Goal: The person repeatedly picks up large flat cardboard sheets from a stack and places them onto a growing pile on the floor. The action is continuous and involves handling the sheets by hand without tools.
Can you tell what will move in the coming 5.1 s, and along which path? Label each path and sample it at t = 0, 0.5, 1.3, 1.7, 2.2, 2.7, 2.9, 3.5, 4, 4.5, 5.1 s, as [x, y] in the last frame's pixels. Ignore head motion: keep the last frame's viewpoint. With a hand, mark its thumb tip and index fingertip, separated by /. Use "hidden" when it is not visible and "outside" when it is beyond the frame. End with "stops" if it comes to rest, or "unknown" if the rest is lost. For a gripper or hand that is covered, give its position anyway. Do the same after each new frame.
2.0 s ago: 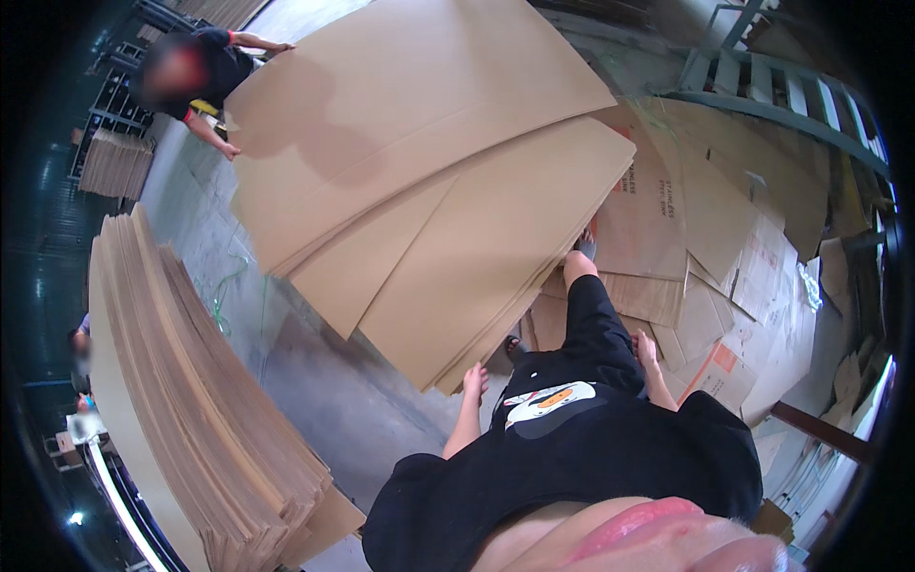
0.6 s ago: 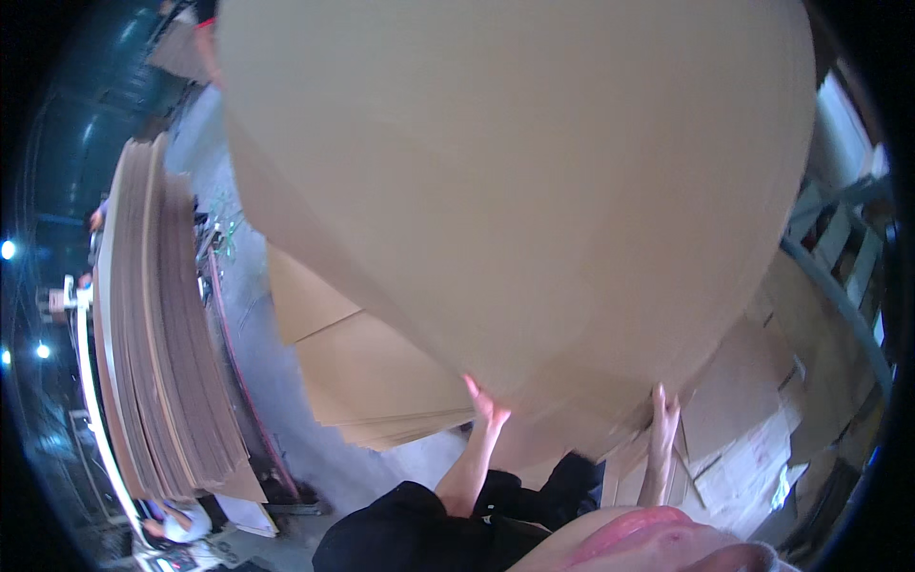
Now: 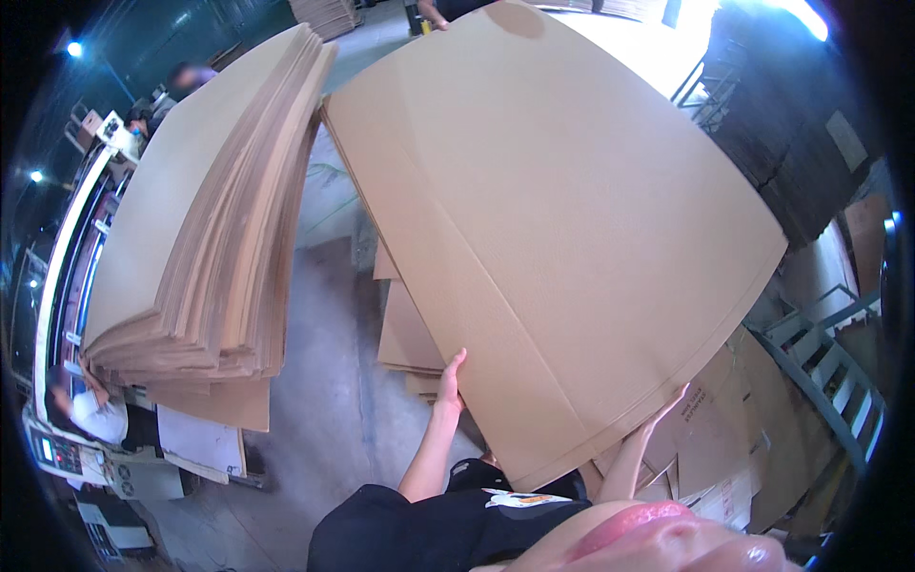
bundle of large cardboard sheets: [550, 222] [540, 236] [433, 185] [143, 230] [118, 281] [106, 284] [113, 277] [127, 266] [145, 244] [128, 261] [126, 297]
left hand: [462, 351]/[475, 351] [435, 386]/[455, 382] [402, 300]/[434, 288] [268, 251]/[289, 236] [152, 346]/[154, 351] [119, 430]/[107, 428] [111, 405]/[88, 410] [122, 402]/[102, 403] [120, 405]/[101, 408] [121, 398]/[106, 392] [113, 390]/[93, 390]
right hand: [678, 389]/[665, 377] [649, 408]/[633, 385] [319, 378]/[424, 134] [368, 405]/[384, 336] [405, 373]/[405, 360] [359, 404]/[365, 390] [349, 408]/[354, 390] [353, 412]/[358, 394] [378, 410]/[380, 394] [319, 356]/[314, 330] [150, 376]/[122, 360]

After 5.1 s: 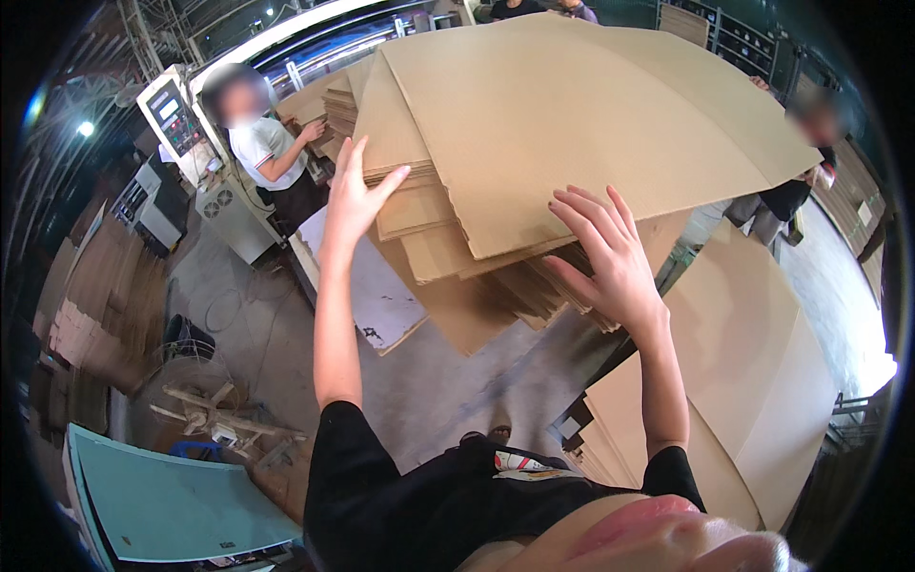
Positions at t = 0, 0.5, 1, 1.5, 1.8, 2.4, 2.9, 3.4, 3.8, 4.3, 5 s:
bundle of large cardboard sheets: [536, 129] [550, 125] [575, 119] [559, 122] [562, 121] [582, 114] [584, 121] [567, 133] [555, 132] [558, 125] [566, 130]
left hand: [402, 171]/[362, 138] [381, 184]/[344, 143] [382, 178]/[359, 150] [386, 176]/[365, 148] [379, 175]/[362, 149] [365, 169]/[352, 147] [368, 169]/[354, 149] [378, 165]/[352, 151] [390, 202]/[356, 167] [494, 234]/[421, 180] [533, 350]/[514, 309]
right hand: [562, 258]/[560, 204] [459, 199]/[460, 169] [558, 182]/[580, 139] [736, 222]/[734, 224] [687, 296]/[684, 287] [594, 466]/[586, 469] [575, 495]/[570, 500] [647, 361]/[647, 351] [609, 214]/[625, 180] [636, 173]/[636, 144] [566, 533]/[557, 545]

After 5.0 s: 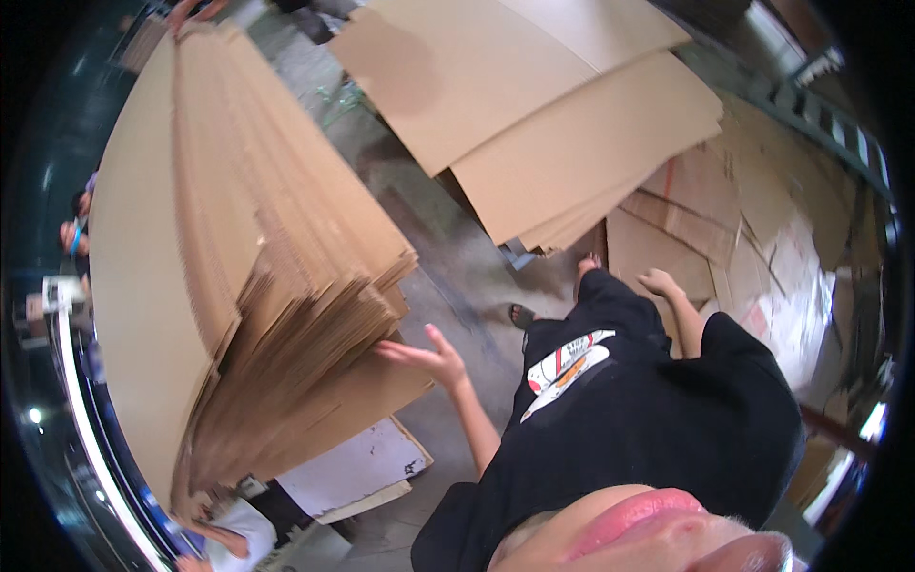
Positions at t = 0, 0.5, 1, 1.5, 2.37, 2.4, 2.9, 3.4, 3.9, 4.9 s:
large creased cardboard sheet: [493, 57] [493, 57] [493, 57] [493, 57] [493, 57] [493, 57] [493, 57] [493, 57] outside [322, 18]
left hand: [429, 327]/[380, 346] [513, 319]/[497, 334] [351, 296]/[305, 316] [367, 246]/[329, 256] [381, 225]/[368, 229] [383, 244]/[365, 252] [382, 267]/[326, 276] [356, 298]/[312, 320] [345, 308]/[304, 331] [346, 307]/[300, 329]
right hand: [637, 277]/[648, 283] [657, 324]/[656, 327] [664, 254]/[663, 256] [633, 270]/[634, 268] [646, 324]/[644, 317] [639, 324]/[637, 317] [662, 333]/[662, 333] [701, 151]/[729, 144] [703, 53]/[703, 53] [629, 74]/[612, 27]

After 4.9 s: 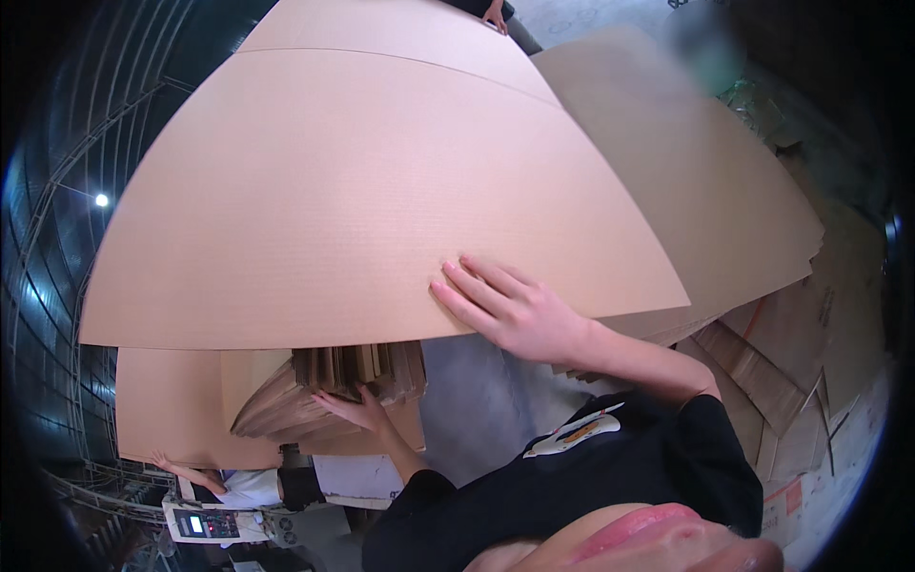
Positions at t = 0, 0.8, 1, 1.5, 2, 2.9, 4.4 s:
large creased cardboard sheet: [379, 157] [610, 111] [631, 130] [621, 168] [604, 193] [575, 175] [575, 175]
left hand: [355, 386]/[318, 390] [355, 383]/[320, 391] [354, 385]/[320, 393] [353, 388]/[319, 398] [397, 391]/[360, 407] [535, 391]/[539, 394] [434, 403]/[442, 400]
right hand: [484, 314]/[446, 280] [623, 219]/[627, 202] [686, 247]/[688, 236] [717, 264]/[713, 262] [731, 297]/[725, 299] [670, 406]/[676, 412] [665, 399]/[668, 404]

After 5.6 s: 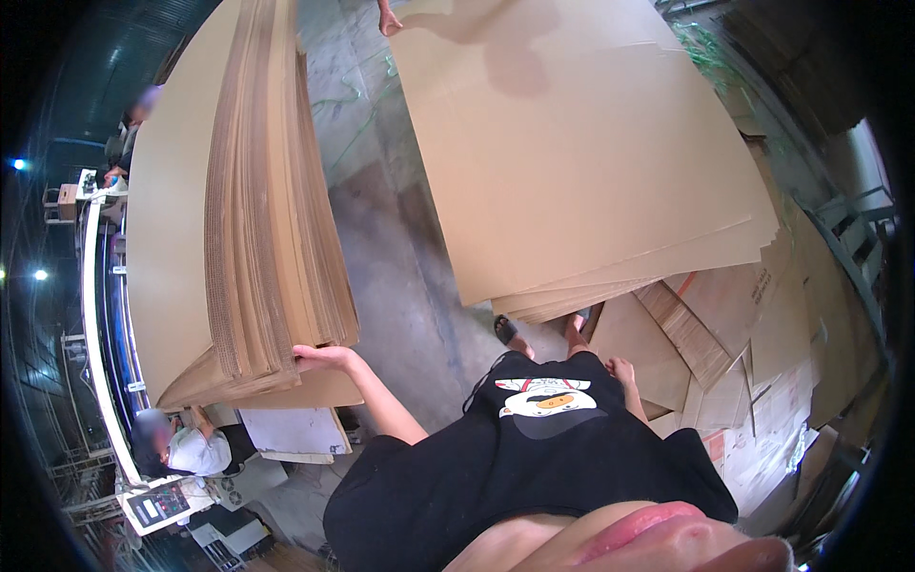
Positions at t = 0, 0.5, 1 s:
left hand: [293, 352]/[281, 352] [297, 343]/[286, 349] [303, 341]/[294, 337]
right hand: [610, 357]/[607, 361] [610, 323]/[607, 328] [605, 330]/[606, 334]

